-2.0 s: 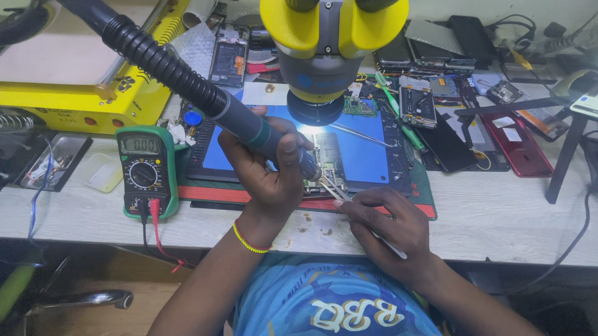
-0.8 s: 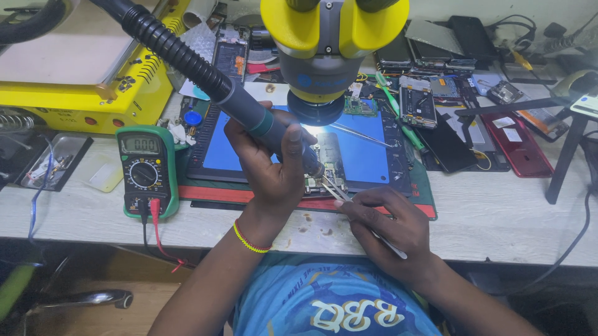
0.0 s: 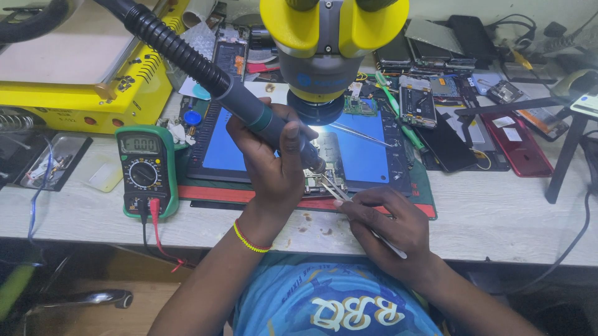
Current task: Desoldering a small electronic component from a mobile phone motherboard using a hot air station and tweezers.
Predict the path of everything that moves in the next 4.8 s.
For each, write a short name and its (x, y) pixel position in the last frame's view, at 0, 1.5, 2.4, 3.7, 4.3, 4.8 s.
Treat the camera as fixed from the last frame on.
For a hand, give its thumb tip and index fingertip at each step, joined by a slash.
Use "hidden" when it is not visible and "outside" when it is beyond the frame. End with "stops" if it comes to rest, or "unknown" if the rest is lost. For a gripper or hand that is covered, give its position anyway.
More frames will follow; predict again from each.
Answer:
grey hot air gun with black hose: (254, 111) (242, 119) (239, 119) (239, 121) (241, 125) (243, 127)
metal tweezers: (361, 215) (361, 214) (383, 200) (371, 209) stops
left hand: (291, 125)/(268, 109) (281, 131)/(256, 111) (277, 132)/(253, 115) (277, 133)/(254, 116) (280, 137)/(257, 117) (282, 138)/(259, 124)
right hand: (355, 214)/(342, 204) (356, 214)/(342, 205) (359, 197)/(361, 187) (349, 204)/(345, 193) stops

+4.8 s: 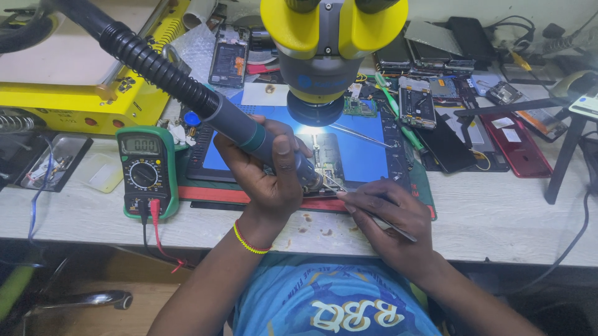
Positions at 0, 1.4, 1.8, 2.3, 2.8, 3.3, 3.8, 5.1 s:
metal tweezers: (369, 210) (394, 193) (390, 180) (378, 200) (372, 210) (371, 212) (373, 212) (385, 169)
right hand: (349, 207)/(343, 193) (374, 188)/(376, 181) (374, 181)/(372, 177) (358, 201)/(364, 196) (352, 205)/(354, 203) (352, 206)/(353, 204) (353, 206)/(355, 204) (399, 173)/(384, 159)

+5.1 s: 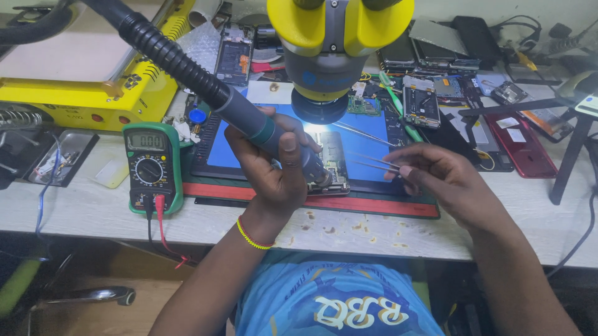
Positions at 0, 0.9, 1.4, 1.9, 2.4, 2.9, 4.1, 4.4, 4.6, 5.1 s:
metal tweezers: (390, 167) (381, 173) (377, 176) stops
left hand: (289, 135)/(269, 118) (296, 138)/(275, 116) (287, 136)/(265, 115) (290, 140)/(270, 107) stops
right hand: (403, 171)/(389, 157) (378, 178)/(385, 176) (374, 181)/(387, 180) (373, 177)/(379, 175) (374, 178)/(380, 177) (375, 177)/(380, 178) stops

